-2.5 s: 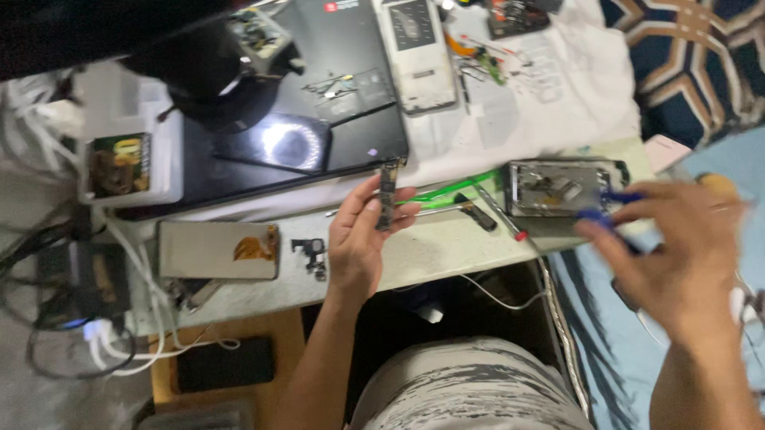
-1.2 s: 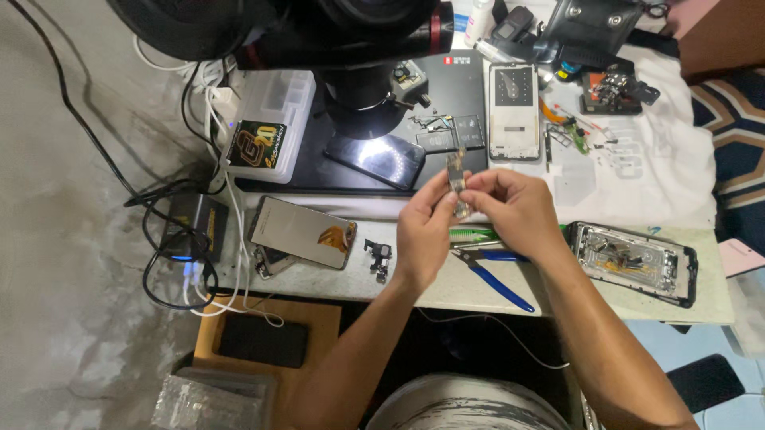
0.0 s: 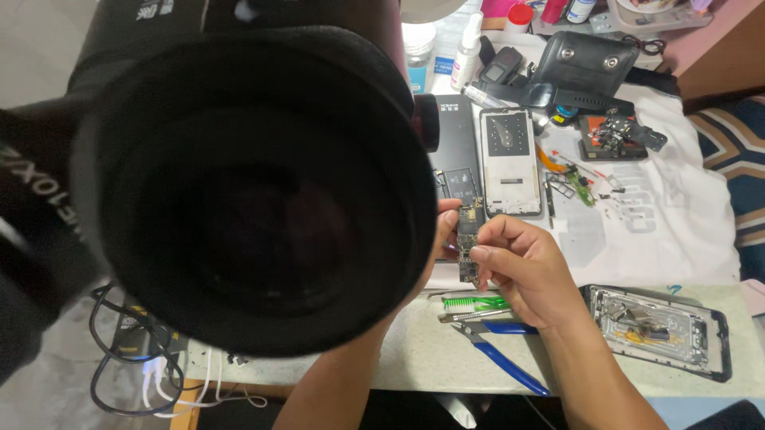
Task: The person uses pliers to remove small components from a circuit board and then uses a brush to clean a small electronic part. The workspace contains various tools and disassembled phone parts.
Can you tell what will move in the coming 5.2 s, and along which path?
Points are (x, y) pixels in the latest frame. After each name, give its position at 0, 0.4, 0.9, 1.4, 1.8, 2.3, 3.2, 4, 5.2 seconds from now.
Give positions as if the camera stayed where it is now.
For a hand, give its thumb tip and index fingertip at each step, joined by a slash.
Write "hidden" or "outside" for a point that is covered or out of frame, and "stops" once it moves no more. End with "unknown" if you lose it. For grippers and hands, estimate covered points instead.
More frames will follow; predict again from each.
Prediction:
narrow phone circuit board: (470, 239) (475, 235) (475, 240) (469, 237) (478, 232) (473, 216) (453, 197) (452, 199) (481, 216)
blue-handled cutting pliers: (496, 343) (496, 343) (496, 343) (496, 343) (496, 343) (496, 343) (496, 343) (496, 343) (490, 327)
left hand: (449, 218)/(458, 204) (435, 227)/(438, 204) (462, 223)/(465, 206) (456, 217)/(459, 205) (470, 225)/(470, 200) (463, 218)/(458, 187) (444, 205)/(434, 177) (445, 204)/(436, 186) (475, 214)/(464, 185)
right hand: (479, 251)/(482, 243) (479, 247)/(484, 239) (475, 230)/(476, 240) (491, 221)/(472, 230) (490, 221)/(483, 223) (481, 232)/(481, 231) (475, 232)/(482, 210) (477, 230)/(483, 215) (487, 361)/(503, 337)

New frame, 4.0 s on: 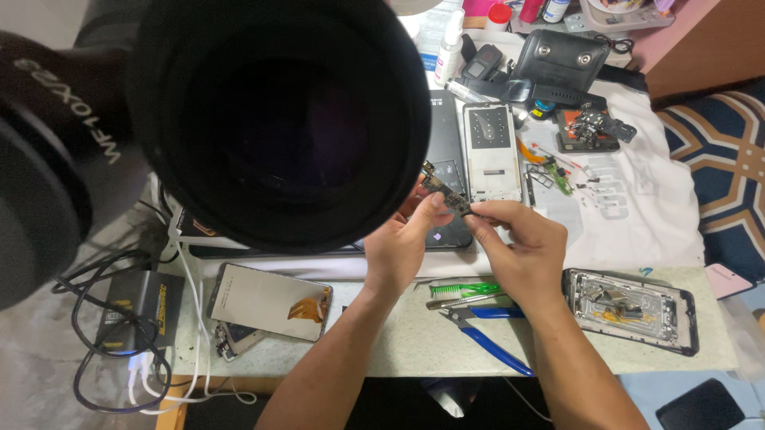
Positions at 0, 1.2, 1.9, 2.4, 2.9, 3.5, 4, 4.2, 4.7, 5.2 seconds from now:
narrow phone circuit board: (446, 192) (474, 208) (484, 215) (491, 219) (491, 221) (491, 220) (488, 224) (488, 223) (498, 240) (504, 240)
blue-handled cutting pliers: (483, 327) (488, 321) (538, 289) (535, 260) (531, 261) (534, 265) (541, 262) (566, 269) (692, 321) (655, 322)
left hand: (439, 197)/(430, 180) (469, 205)/(457, 179) (479, 215)/(479, 198) (488, 219)/(487, 208) (488, 221)/(489, 208) (485, 216)/(491, 202) (480, 214)/(488, 203) (481, 214)/(489, 203) (496, 231)/(503, 220) (502, 235)/(508, 222)
right hand: (471, 221)/(476, 206) (486, 349)/(500, 325) (533, 306)/(540, 292) (525, 275)/(551, 247) (521, 274)/(544, 246) (525, 273)/(530, 245) (559, 265)/(539, 249) (569, 280)/(565, 255) (676, 334)/(709, 331) (625, 332)/(661, 326)

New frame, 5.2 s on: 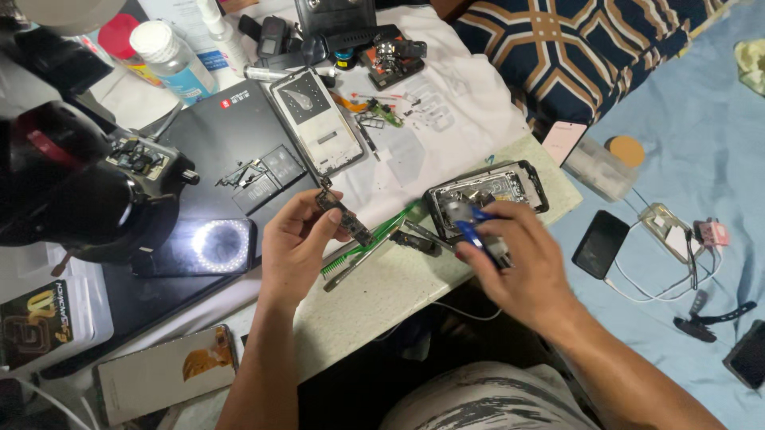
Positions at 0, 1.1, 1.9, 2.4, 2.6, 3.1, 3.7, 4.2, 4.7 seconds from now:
narrow phone circuit board: (342, 215) (345, 224) (332, 223) (336, 212) (323, 208) (319, 213) (317, 222) (317, 216) (317, 215)
blue-handled cutting pliers: (475, 231) (380, 230) (387, 223) (396, 218) (396, 221) (411, 231) (389, 228) (378, 236) (377, 236)
left hand: (336, 212)/(338, 197) (343, 229)/(342, 198) (341, 239)/(340, 200) (341, 241)/(335, 192) (321, 224)/(316, 190) (323, 219)/(317, 207) (328, 229)/(324, 214) (327, 225)/(328, 210) (323, 221)/(329, 207)
right hand: (464, 248)/(484, 230) (378, 248)/(381, 213) (391, 240)/(386, 216) (403, 236)/(397, 209) (407, 239)/(400, 215) (411, 248)/(421, 225) (394, 249)/(395, 229) (386, 254)/(385, 215) (384, 253)/(381, 221)

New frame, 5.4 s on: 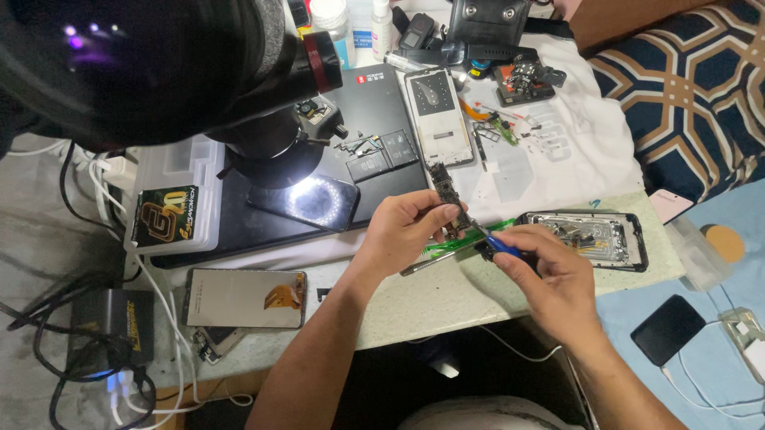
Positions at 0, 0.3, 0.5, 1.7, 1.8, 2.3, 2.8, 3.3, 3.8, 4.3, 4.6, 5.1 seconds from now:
narrow phone circuit board: (449, 197) (451, 197) (451, 197) (452, 199) (452, 198) (455, 201) (452, 199) (452, 198) (455, 191) (466, 203) (464, 218) (465, 204)
blue-handled cutting pliers: (500, 245) (496, 244) (497, 244) (493, 237) (494, 237) (499, 239) (555, 222) (640, 258) (636, 252) (530, 226) (525, 205) (525, 211)
left hand: (455, 210)/(461, 215) (455, 207)/(461, 216) (455, 207)/(461, 217) (458, 209)/(464, 210) (458, 210)/(461, 216) (454, 208)/(466, 220) (452, 209)/(456, 215) (456, 210)/(462, 215) (455, 216)/(465, 199) (457, 229)/(461, 203) (455, 232)/(466, 214) (449, 212)/(455, 189)
right hand: (498, 261)/(496, 236) (506, 256)/(495, 242) (503, 259)/(498, 240) (486, 250)/(499, 219) (488, 251)/(498, 221) (510, 245)/(494, 233) (559, 237)/(560, 211) (630, 267)/(654, 260) (627, 273)/(651, 262) (526, 237)/(524, 214) (506, 209)/(510, 191) (505, 217)/(509, 200)

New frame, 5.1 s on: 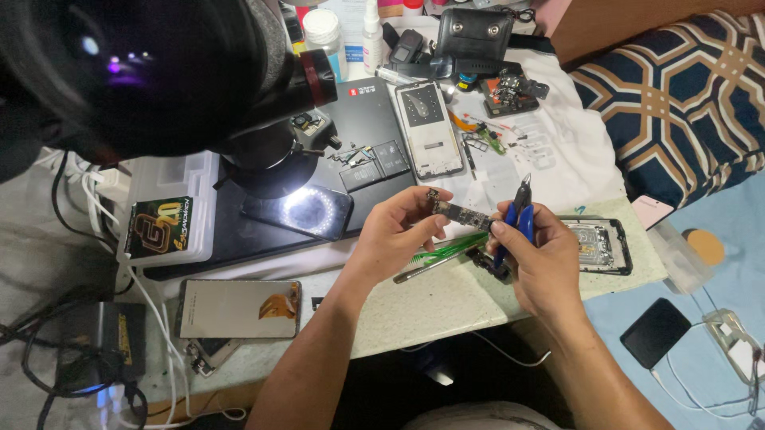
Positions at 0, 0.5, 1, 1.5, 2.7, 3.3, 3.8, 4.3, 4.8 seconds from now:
blue-handled cutting pliers: (518, 220) (508, 225) (504, 229) (499, 231) (489, 234) (488, 237) (487, 237) (482, 242) (481, 241)
left hand: (444, 221)/(450, 199) (447, 222)/(455, 197) (446, 220)/(454, 195) (440, 214)/(451, 190) (436, 206)/(450, 185) (434, 206)/(448, 187) (434, 205)/(451, 186) (438, 209)/(456, 191) (438, 213)/(458, 194)
right hand: (498, 226)/(502, 209) (492, 233)/(493, 218) (489, 237)/(487, 221) (483, 240)/(482, 225) (475, 239)/(469, 228) (474, 246)/(469, 230) (473, 243)/(470, 230) (467, 247)/(465, 235) (465, 249)/(465, 237)

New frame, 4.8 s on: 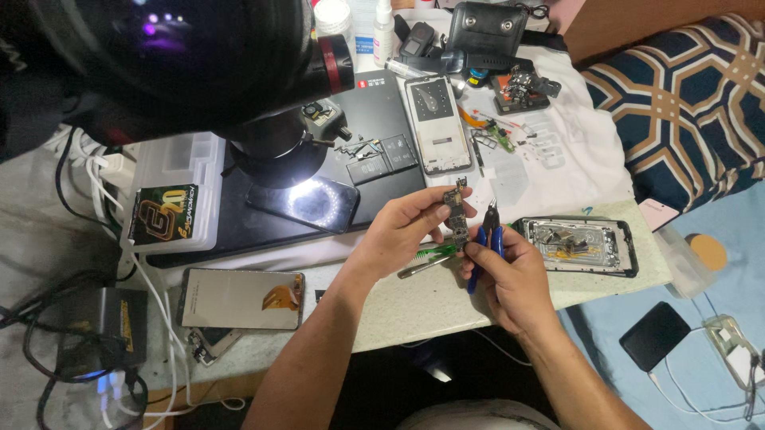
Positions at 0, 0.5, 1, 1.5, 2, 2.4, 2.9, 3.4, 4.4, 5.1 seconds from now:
blue-handled cutting pliers: (488, 240) (484, 239) (481, 243) (485, 245) (487, 245) (488, 245) (504, 237) (539, 219) (531, 246) (525, 242)
left hand: (446, 210)/(467, 191) (451, 212)/(454, 199) (454, 221)/(459, 211) (452, 219)/(456, 210) (448, 214)/(450, 202) (448, 212)/(453, 202) (455, 227)/(449, 216) (457, 234)/(465, 218) stops
right hand: (472, 247)/(472, 235) (472, 243)/(466, 233) (462, 252)/(463, 239) (466, 253)/(466, 241) (470, 259)/(471, 237) (469, 257)/(471, 238) (482, 245)/(486, 229) (529, 218)/(532, 219) (525, 259)/(537, 222) (524, 259)/(530, 223)

